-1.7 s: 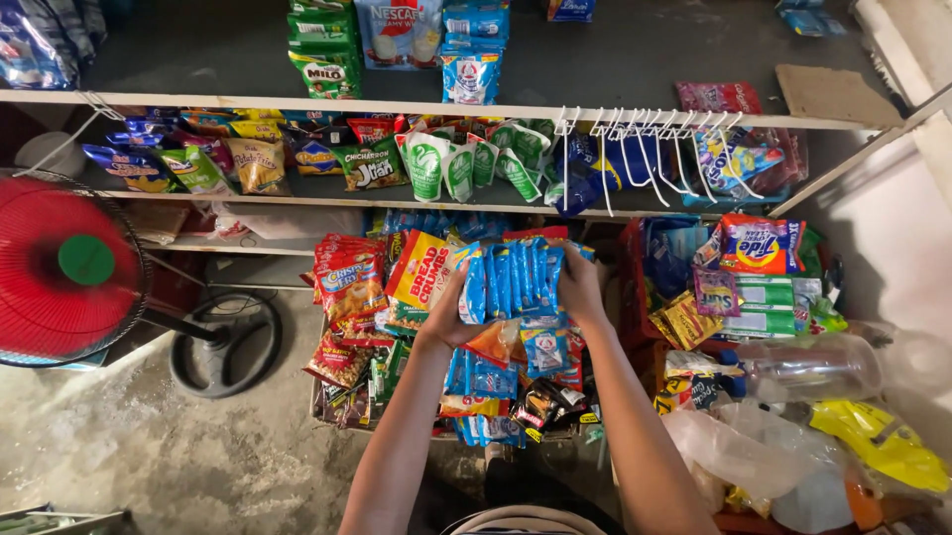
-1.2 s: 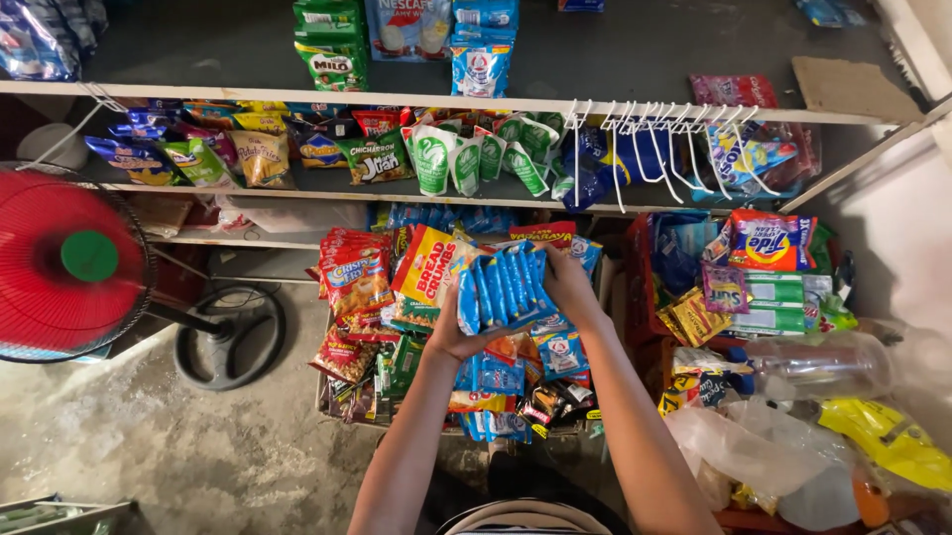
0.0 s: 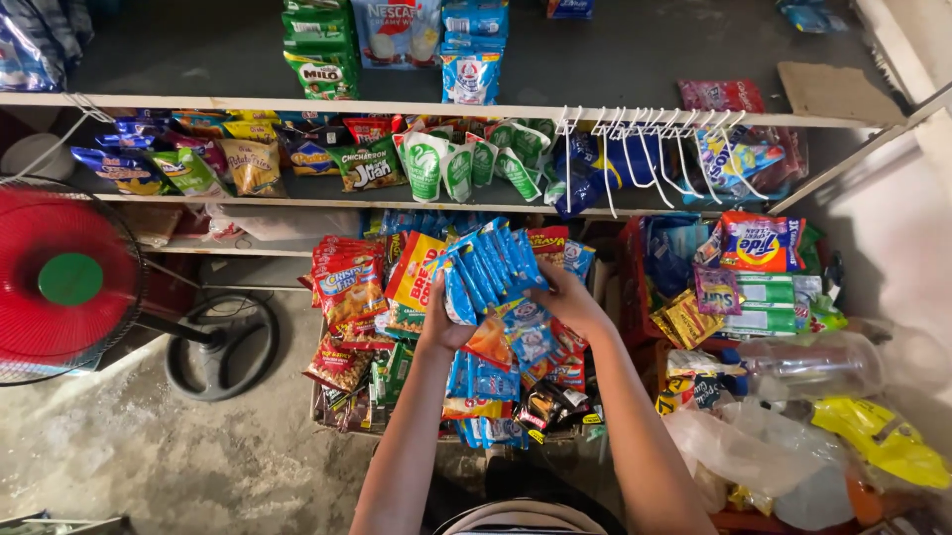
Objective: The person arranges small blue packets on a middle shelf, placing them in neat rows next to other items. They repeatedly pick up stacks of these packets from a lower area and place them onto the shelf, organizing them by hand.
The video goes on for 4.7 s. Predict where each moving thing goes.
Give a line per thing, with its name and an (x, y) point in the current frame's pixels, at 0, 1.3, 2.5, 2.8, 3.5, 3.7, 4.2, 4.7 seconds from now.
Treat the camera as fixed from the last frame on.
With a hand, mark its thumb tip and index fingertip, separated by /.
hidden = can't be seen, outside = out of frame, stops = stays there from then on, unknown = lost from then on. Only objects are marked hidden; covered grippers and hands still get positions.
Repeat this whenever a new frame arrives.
large stack of blue milk sachets: (489, 270) (490, 286) (472, 294) (477, 305) (467, 306) (465, 306) (474, 308) (469, 301)
left hand: (438, 271)/(472, 260) (438, 287)/(472, 283) (416, 283)/(454, 269) (427, 292)/(465, 280) (436, 311)/(455, 285) (423, 305)/(456, 285) (436, 296)/(468, 284) (451, 305)/(463, 283)
right hand: (525, 296)/(520, 260) (539, 268)/(526, 267) (505, 341)/(508, 247) (516, 345)/(499, 258) (500, 354)/(494, 264) (496, 342)/(494, 266) (499, 345)/(501, 264) (486, 332)/(493, 258)

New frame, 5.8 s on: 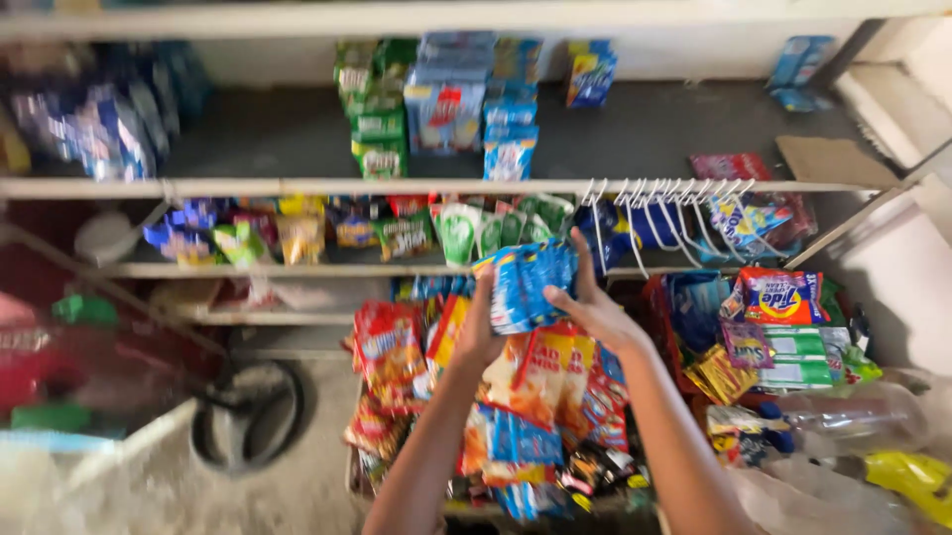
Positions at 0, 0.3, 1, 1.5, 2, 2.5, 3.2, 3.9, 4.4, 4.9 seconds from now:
large stack of blue milk sachets: (531, 284) (566, 198) (581, 113) (563, 105) (556, 106) (555, 112) (551, 103) (554, 89) (556, 76) (561, 83)
left hand: (485, 273)/(512, 264) (541, 177)/(548, 162) (585, 106)/(549, 66) (601, 157)/(602, 109) (604, 165)/(591, 104) (601, 164)/(569, 97) (564, 171)/(558, 153) (556, 158)/(537, 117) (565, 152)/(550, 97) (567, 157)/(569, 123)
right hand: (549, 288)/(581, 233) (599, 192)/(609, 138) (621, 67)/(582, 73) (591, 75)/(573, 64) (575, 55)/(556, 56) (584, 80)/(580, 63) (572, 161)/(562, 150) (555, 122)/(560, 85) (556, 106)/(574, 64) (579, 134)/(574, 115)

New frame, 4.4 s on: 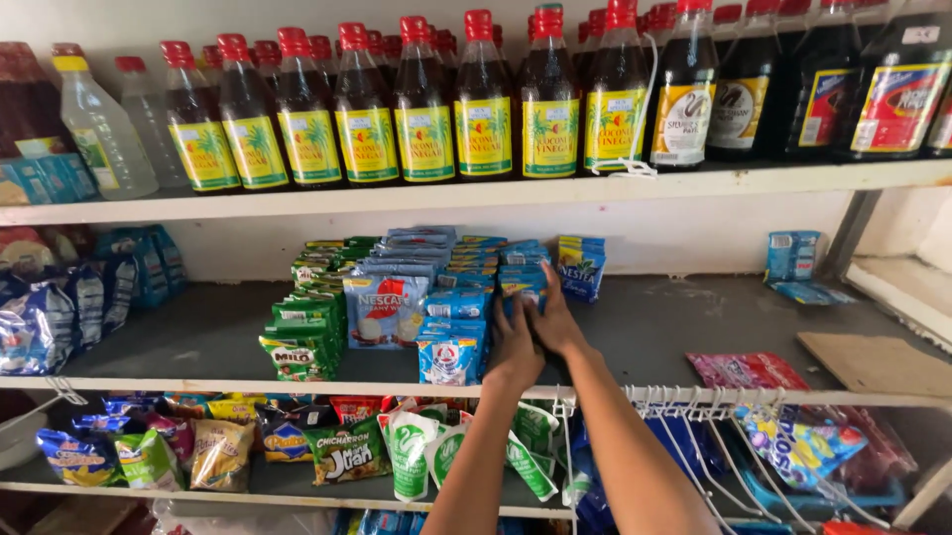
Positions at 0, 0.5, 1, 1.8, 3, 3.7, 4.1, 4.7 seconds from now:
large stack of blue milk sachets: (522, 275) (522, 281) (526, 279) (523, 290) (525, 297) (524, 287) stops
left hand: (535, 351)/(515, 295) (535, 358)/(535, 321) (535, 383)/(522, 326) (542, 351)/(528, 301) (544, 350)/(527, 302) (535, 353)/(522, 307) (536, 359)/(508, 310) (528, 353)/(512, 312)
right hand: (526, 303)/(542, 264) (547, 332)/(539, 313) (545, 363)/(537, 320) (527, 259)/(514, 248) (533, 246)/(531, 249) (530, 306)/(560, 279) (530, 283)/(528, 278) (546, 329)/(541, 314)

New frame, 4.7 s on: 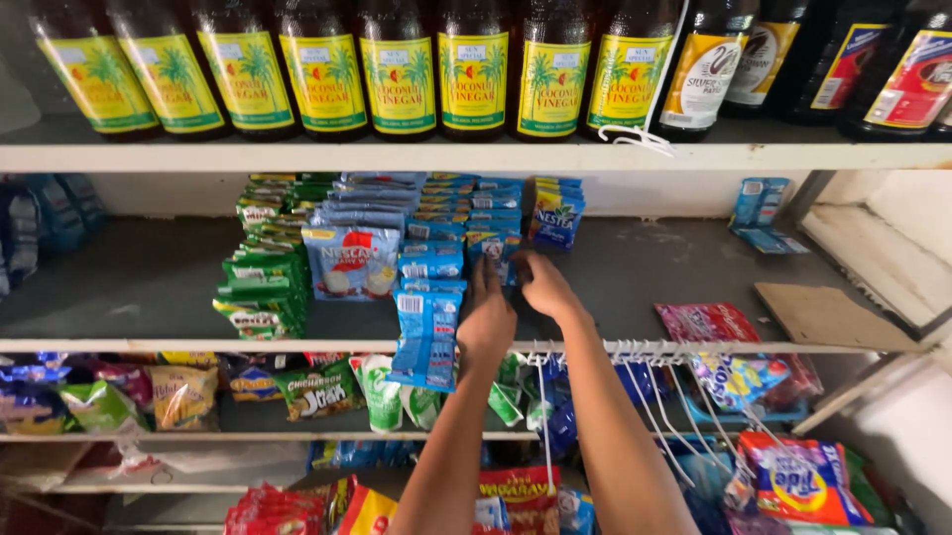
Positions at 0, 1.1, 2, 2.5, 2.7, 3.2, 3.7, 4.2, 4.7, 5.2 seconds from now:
folded strip of blue milk sachets: (427, 327) (421, 304) (431, 301) (432, 293) (438, 294) (437, 308) (438, 298) (438, 299) (439, 310) (439, 310)
yellow and red bread crumbs packs: (498, 523) (498, 523) (498, 523) (498, 523) (498, 523) (498, 523) (498, 523) (498, 523) (498, 523) outside
left hand: (503, 303)/(486, 260) (420, 323)/(373, 287) (437, 318)/(397, 281) (452, 321)/(395, 279) (453, 324)/(399, 286) (424, 293)/(403, 288) (425, 291)/(409, 273) (427, 301)/(399, 284) (406, 424)/(405, 386) outside
right hand: (520, 273)/(515, 256) (450, 322)/(484, 277) (442, 338)/(450, 299) (453, 296)/(476, 261) (458, 302)/(481, 268) (461, 293)/(469, 294) (454, 293)/(465, 286) (437, 316)/(468, 284) (440, 418)/(437, 364) outside

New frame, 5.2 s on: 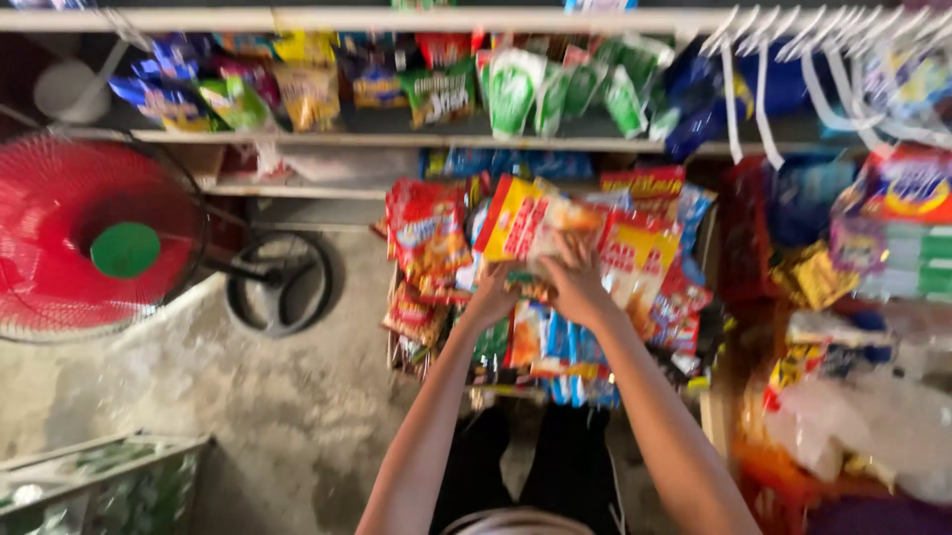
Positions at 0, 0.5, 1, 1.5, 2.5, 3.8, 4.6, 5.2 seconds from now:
small bunch of blue milk sachets: (573, 342) (573, 342) (573, 342) (571, 346) (603, 376) (618, 219) (617, 213) (607, 212)
yellow and red bread crumbs packs: (562, 235) (565, 251) (581, 251) (568, 253) (597, 270) (597, 270) (591, 265) (588, 267)
left hand: (519, 289)/(522, 262) (534, 311)/(530, 275) (531, 312)/(532, 288) (549, 352)/(552, 341) (555, 356)/(535, 340) (581, 250)/(559, 224) (579, 241)/(556, 211) (567, 236)/(547, 208)
right hand: (552, 287)/(538, 257) (558, 308)/(543, 272) (577, 310)/(563, 287) (619, 343)/(600, 327) (587, 385)/(588, 344) (630, 279)/(617, 218) (621, 284)/(630, 265) (584, 303)/(570, 272)

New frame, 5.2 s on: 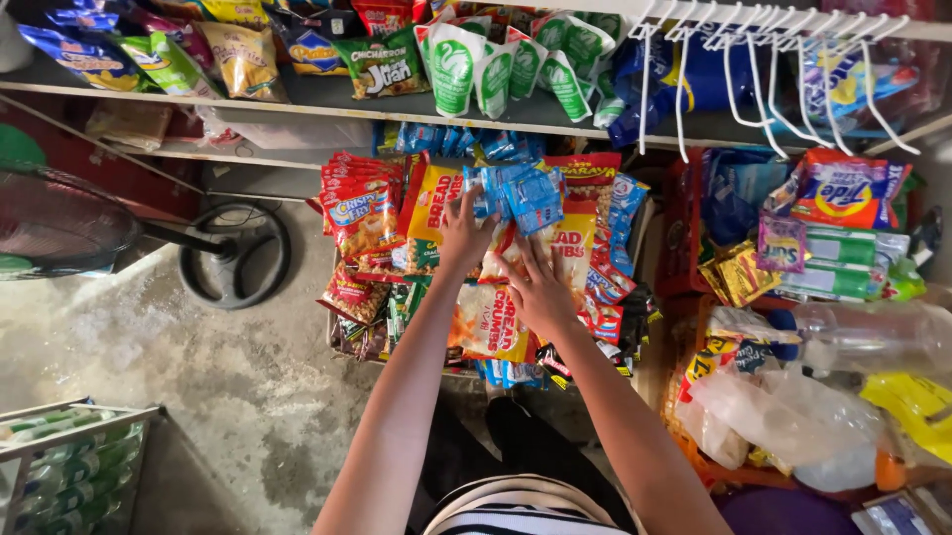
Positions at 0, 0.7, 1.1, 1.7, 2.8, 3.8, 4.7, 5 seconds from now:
small bunch of blue milk sachets: (515, 195) (514, 204) (518, 212) (511, 232) (506, 203) (504, 209) (485, 223) (502, 232)
yellow and red bread crumbs packs: (513, 250) (505, 258) (484, 278) stops
left hand: (498, 217)/(479, 187) (495, 222)/(477, 195) (493, 233)/(483, 212) (477, 247)/(467, 235) (460, 237)/(438, 188) (458, 236)/(441, 186) (489, 250)/(465, 227) (506, 250)/(487, 247)
right hand: (507, 286)/(493, 253) (530, 278)/(518, 265) (523, 260)/(565, 218) (524, 265)/(555, 238) (555, 221)/(576, 207) (505, 254)/(498, 229) (516, 266)/(511, 230) (513, 251)/(520, 256)

